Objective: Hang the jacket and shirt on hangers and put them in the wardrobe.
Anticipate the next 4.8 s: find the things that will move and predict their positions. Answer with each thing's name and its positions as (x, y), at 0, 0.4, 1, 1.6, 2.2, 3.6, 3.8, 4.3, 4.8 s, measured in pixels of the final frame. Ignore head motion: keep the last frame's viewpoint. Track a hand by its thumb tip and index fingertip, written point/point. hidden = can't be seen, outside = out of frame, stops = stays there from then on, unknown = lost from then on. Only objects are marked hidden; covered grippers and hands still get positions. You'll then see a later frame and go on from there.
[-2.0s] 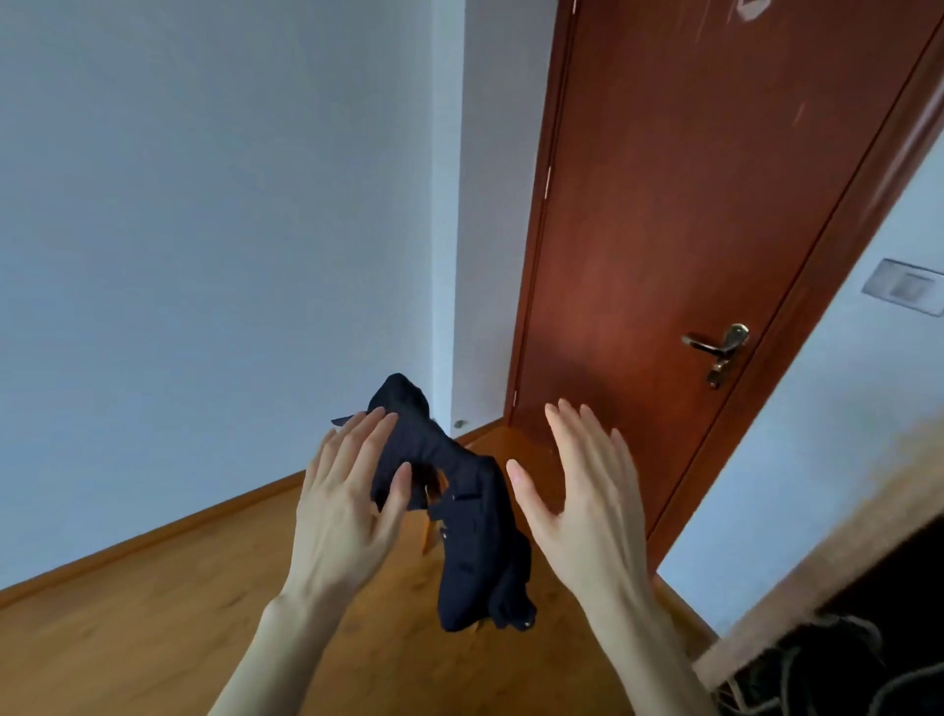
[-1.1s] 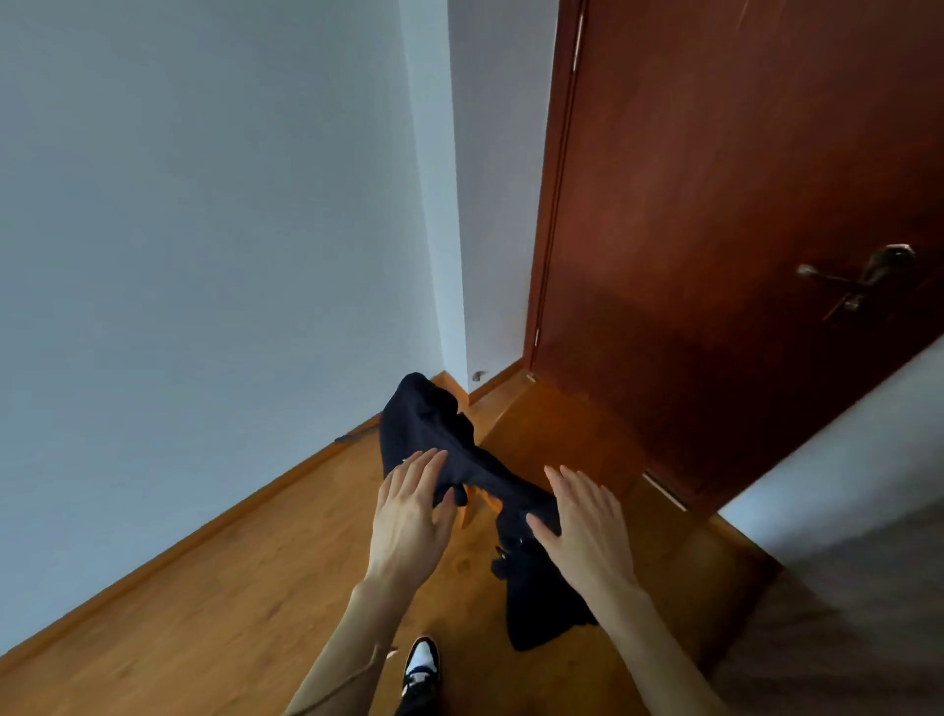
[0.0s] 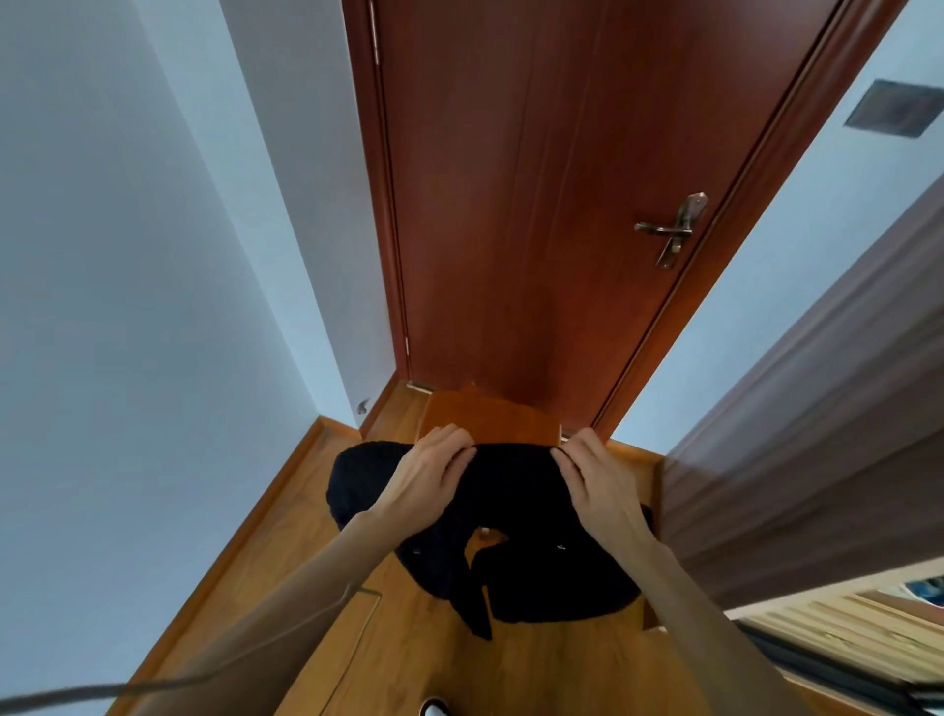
black jacket: (509, 509) (559, 405) (712, 419) outside outside outside outside outside outside
left hand: (472, 445)/(473, 459) (562, 222)/(550, 240) (744, 223)/(713, 224) outside unknown
right hand: (559, 450)/(552, 458) (723, 222)/(718, 255) outside outside outside unknown

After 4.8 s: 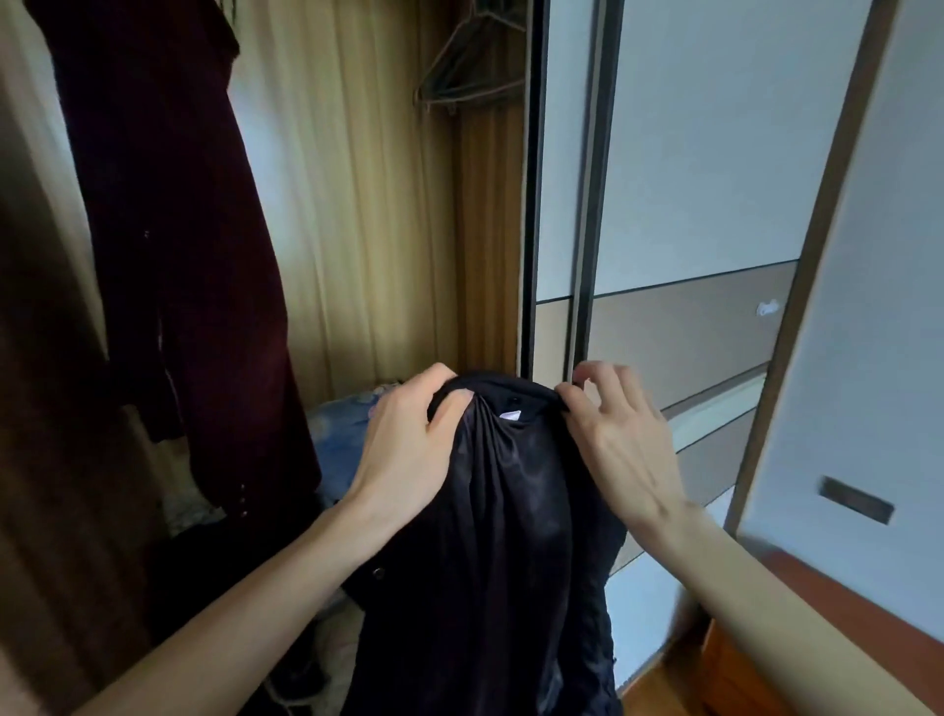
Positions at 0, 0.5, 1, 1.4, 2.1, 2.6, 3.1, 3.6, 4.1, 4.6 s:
black jacket: (494, 554) (465, 494) (428, 438) (413, 419) (387, 293) (319, 261) (270, 264) (307, 314) (318, 446) (263, 705)
blue wire hanger: hidden outside outside outside outside outside outside (298, 87) (459, 310) (449, 496)
left hand: (463, 387)/(462, 415) (411, 370)/(378, 404) (405, 318)/(384, 349) (347, 295)/(328, 336) (368, 135)/(355, 174) (305, 137)/(289, 167) (259, 121)/(238, 157) (308, 152)/(281, 185) (294, 260)/(266, 301) (249, 376)/(213, 435)
right hand: (576, 412)/(570, 392) (539, 359)/(523, 349) (527, 289)/(515, 301) (482, 267)/(472, 276) (425, 218)/(411, 218) outside outside (310, 92)/(312, 95) (458, 245)/(462, 281) (434, 437)/(448, 481)

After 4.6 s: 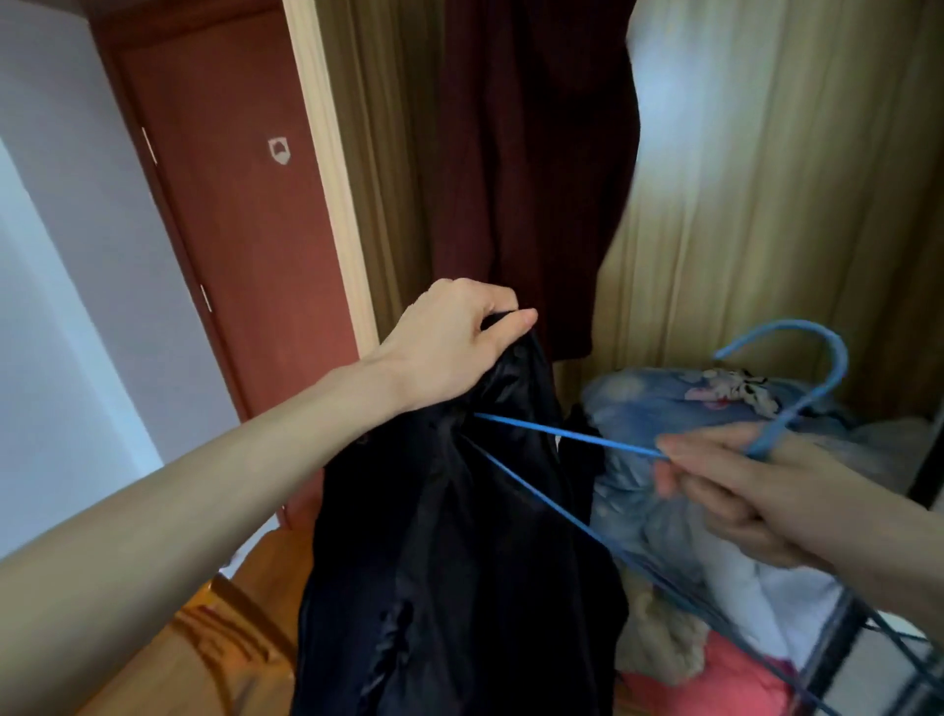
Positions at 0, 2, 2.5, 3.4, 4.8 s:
black jacket: (457, 554) outside outside outside outside
blue wire hanger: (693, 509) (486, 712) outside (401, 663) (367, 591)
left hand: (529, 313)/(492, 352) (330, 643)/(292, 677) outside outside (220, 654)/(207, 652)
right hand: (682, 434)/(681, 489) outside/(451, 709) (502, 605)/(490, 600) (434, 640)/(427, 636) (477, 683)/(486, 579)

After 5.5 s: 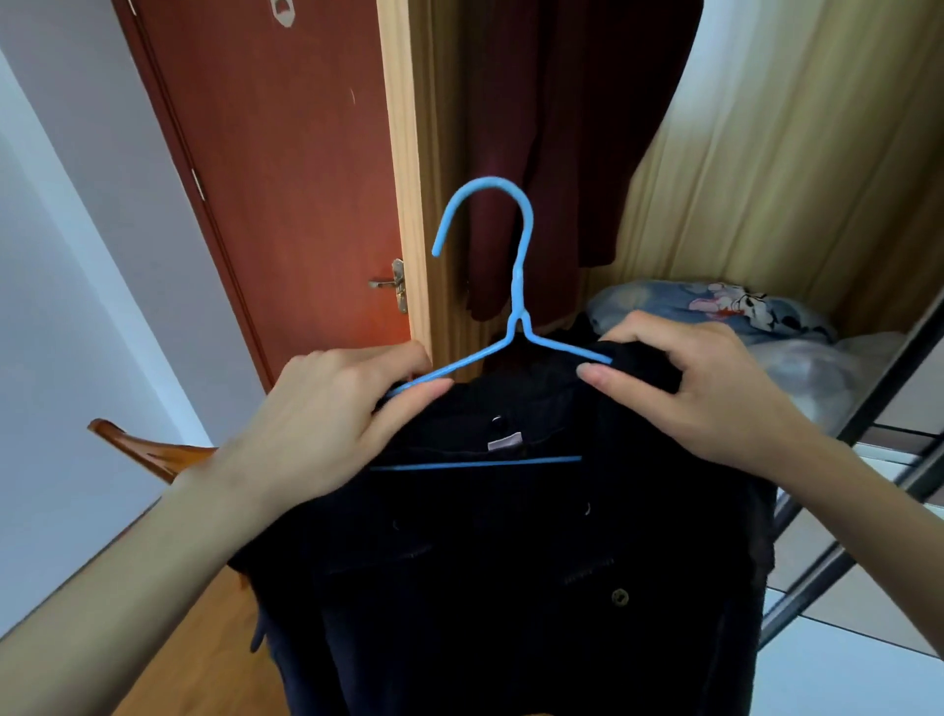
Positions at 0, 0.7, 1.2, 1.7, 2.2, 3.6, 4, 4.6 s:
black jacket: (509, 561) (655, 438) (859, 256) (895, 124) (841, 30) outside outside outside
blue wire hanger: (509, 376) (714, 259) outside outside outside outside outside outside
left hand: (442, 384)/(410, 400) (630, 268)/(597, 291) (841, 104)/(777, 131) outside outside outside outside outside
right hand: (589, 366)/(596, 367) (766, 303)/(762, 298) outside outside outside outside outside outside

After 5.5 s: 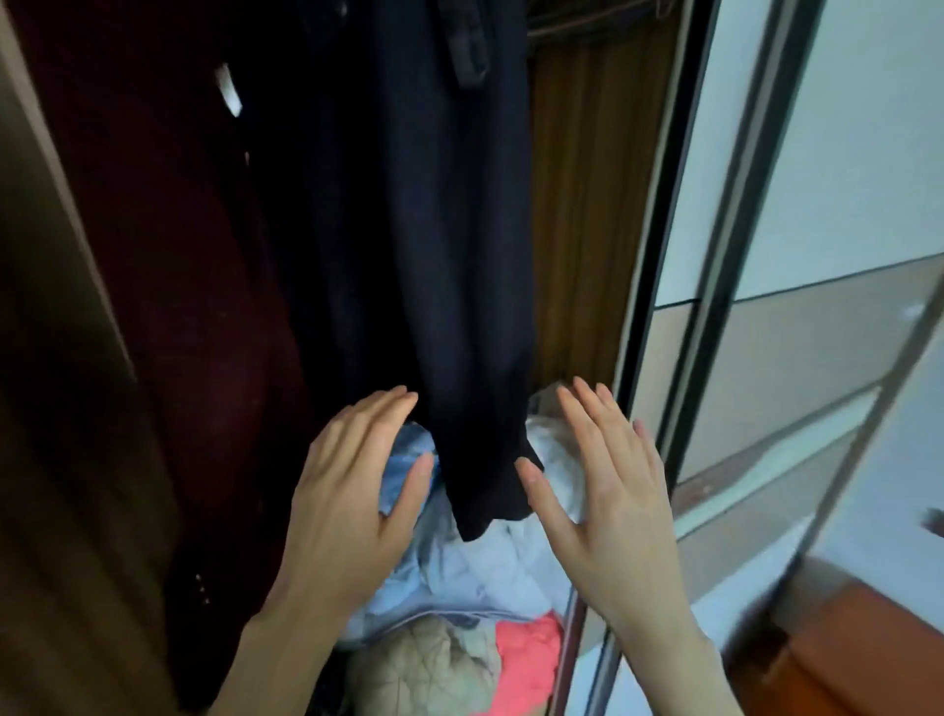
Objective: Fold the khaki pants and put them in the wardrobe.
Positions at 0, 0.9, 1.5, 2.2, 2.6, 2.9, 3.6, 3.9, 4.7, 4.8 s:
left hand: (418, 452)/(410, 398) outside unknown
right hand: (530, 459)/(563, 394) outside unknown

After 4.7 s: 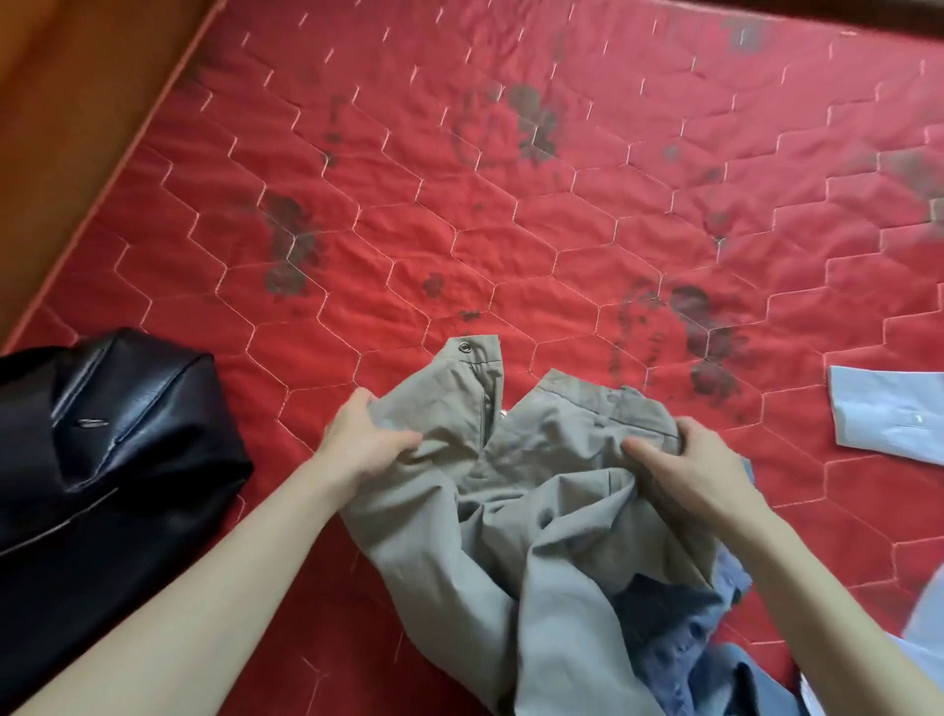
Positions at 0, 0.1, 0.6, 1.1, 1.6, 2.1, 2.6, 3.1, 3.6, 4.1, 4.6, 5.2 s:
khaki pants: (524, 531) (528, 531) outside hidden hidden hidden hidden hidden hidden hidden hidden hidden
left hand: (420, 441)/(387, 424) (425, 460)/(387, 432) unknown
right hand: (628, 446)/(645, 434) (639, 468)/(664, 466) unknown

